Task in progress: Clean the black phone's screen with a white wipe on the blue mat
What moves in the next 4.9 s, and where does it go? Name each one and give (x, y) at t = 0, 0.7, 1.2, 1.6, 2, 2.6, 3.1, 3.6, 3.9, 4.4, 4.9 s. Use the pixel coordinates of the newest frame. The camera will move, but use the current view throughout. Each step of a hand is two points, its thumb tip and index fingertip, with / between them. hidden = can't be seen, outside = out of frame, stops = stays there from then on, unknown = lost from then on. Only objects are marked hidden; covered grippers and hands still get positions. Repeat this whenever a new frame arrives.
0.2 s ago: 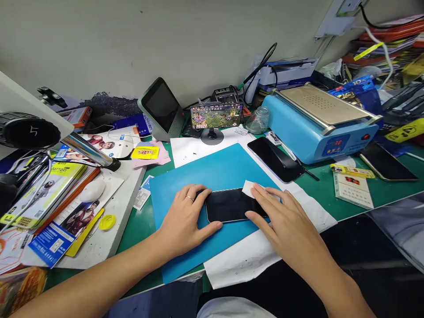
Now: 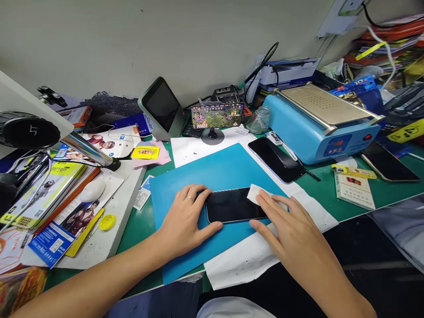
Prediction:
white wipe: (257, 195) (225, 193) (248, 213) (248, 189) (255, 208) (245, 208) (241, 207) (249, 199) (251, 196) (254, 203) (254, 208)
right hand: (253, 221)/(254, 195) (212, 226)/(217, 194) (250, 246)/(243, 212) (244, 216)/(245, 188) (253, 238)/(251, 206) (246, 239)/(239, 206) (236, 246)/(235, 208) (247, 233)/(247, 199) (249, 225)/(247, 193) (254, 236)/(253, 201) (248, 242)/(250, 207)

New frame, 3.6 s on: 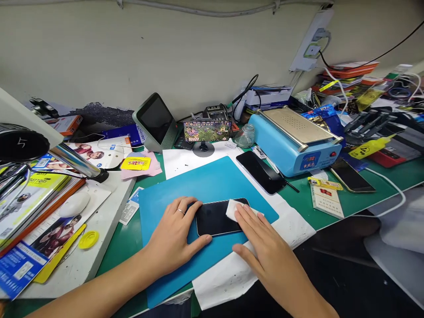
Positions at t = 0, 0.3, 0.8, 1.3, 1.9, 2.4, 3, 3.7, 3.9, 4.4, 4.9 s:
white wipe: (237, 210) (238, 207) (241, 214) (241, 218) (230, 223) (224, 224) (216, 224) (228, 222) (246, 219) (242, 179) (242, 179)
left hand: (208, 233)/(204, 205) (209, 233)/(205, 205) (208, 232)/(205, 205) (208, 233)/(204, 205) (209, 232)/(205, 205) (208, 232)/(205, 205) (207, 232)/(205, 205) (209, 233)/(205, 206) (208, 232)/(205, 206) (208, 233)/(205, 206) (205, 231)/(201, 194)
right hand: (234, 244)/(233, 210) (236, 236)/(234, 204) (241, 247)/(239, 212) (234, 253)/(236, 218) (223, 258)/(223, 221) (218, 266)/(218, 223) (213, 265)/(211, 223) (236, 240)/(220, 223) (263, 231)/(245, 221) (219, 209)/(215, 192) (194, 220)/(193, 212)

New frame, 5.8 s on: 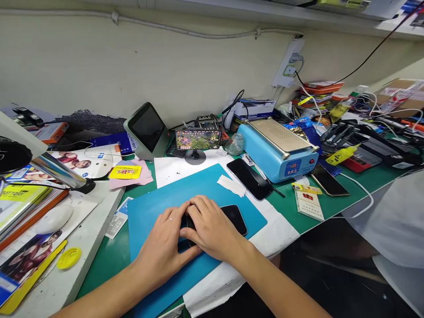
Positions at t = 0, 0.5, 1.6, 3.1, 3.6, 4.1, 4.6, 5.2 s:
white wipe: (231, 185) (231, 185) (231, 185) (239, 213) (248, 215) (201, 253) (203, 246) (202, 244)
left hand: (196, 239)/(192, 202) (197, 237)/(192, 204) (194, 233)/(184, 197) (195, 233)/(194, 207) (194, 233)/(194, 208) (200, 258)/(201, 252) (191, 244)/(194, 251) (188, 238)/(190, 239)
right hand: (179, 230)/(187, 217) (180, 232)/(186, 219) (308, 153)/(363, 130) (247, 216)/(238, 212) (252, 207)/(251, 214) (195, 234)/(205, 252) (198, 248)/(203, 250) (213, 239)/(208, 252)

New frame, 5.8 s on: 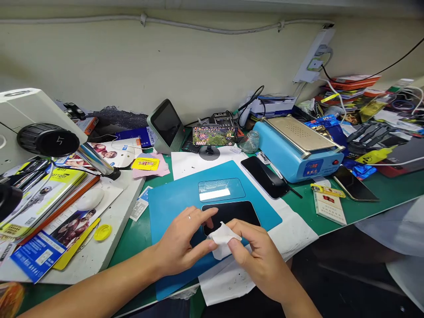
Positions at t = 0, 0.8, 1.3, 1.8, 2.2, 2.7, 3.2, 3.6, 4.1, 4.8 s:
white wipe: (223, 239) (260, 206) (219, 232) (221, 231) (257, 212) (242, 215) (219, 217) (249, 218) (222, 218) (223, 211)
left hand: (215, 241)/(220, 214) (209, 226)/(212, 218) (211, 229)/(215, 233) (206, 223)/(206, 231) (208, 224)/(212, 221) (207, 221)/(211, 208) (198, 214)/(205, 198) (201, 218)/(207, 199) (203, 221)/(209, 204) (204, 223)/(211, 203)
right hand: (226, 236)/(227, 254) (264, 208)/(263, 210) (217, 230)/(228, 245) (221, 235)/(221, 240) (254, 214)/(257, 214) (230, 248)/(233, 210) (188, 272)/(196, 218) (232, 252)/(238, 211) (197, 270)/(201, 219) (188, 261)/(204, 206)

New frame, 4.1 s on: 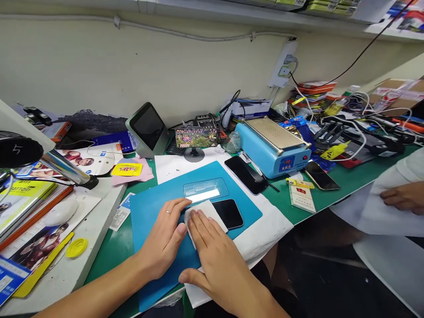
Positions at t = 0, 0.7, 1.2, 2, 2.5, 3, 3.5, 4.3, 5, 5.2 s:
white wipe: (206, 216) (207, 210) (233, 207) (237, 215) (233, 212) (230, 214) (210, 211) (213, 213) (201, 213) (200, 217)
left hand: (185, 222)/(193, 204) (186, 223)/(194, 204) (186, 222)/(194, 203) (195, 225)/(197, 209) (196, 231)/(199, 210) (197, 232)/(199, 209) (192, 222)/(193, 200) (183, 225)/(192, 200) (184, 223)/(192, 201) (183, 221)/(191, 200)
right hand: (181, 271)/(185, 220) (172, 263)/(188, 207) (217, 237)/(222, 200) (222, 249)/(229, 209) (217, 243)/(221, 210) (211, 243)/(219, 213) (182, 257)/(193, 210) (197, 254)/(199, 213) (177, 252)/(183, 212) (177, 264)/(185, 221)

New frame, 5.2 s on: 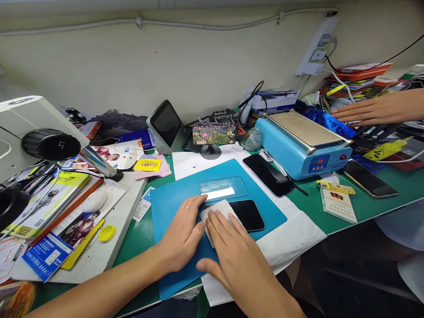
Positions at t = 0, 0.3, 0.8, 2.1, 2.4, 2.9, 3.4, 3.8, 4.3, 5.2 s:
white wipe: (219, 217) (215, 217) (218, 219) (258, 223) (258, 219) (263, 223) (260, 221) (264, 226) (222, 224) (223, 211)
right hand: (196, 263)/(203, 220) (192, 261)/(202, 221) (191, 262)/(203, 228) (251, 252)/(249, 214) (250, 238)/(248, 206) (255, 256)/(256, 214) (252, 246)/(253, 208) (246, 269)/(251, 223) (192, 291)/(201, 248) (195, 264)/(205, 210)

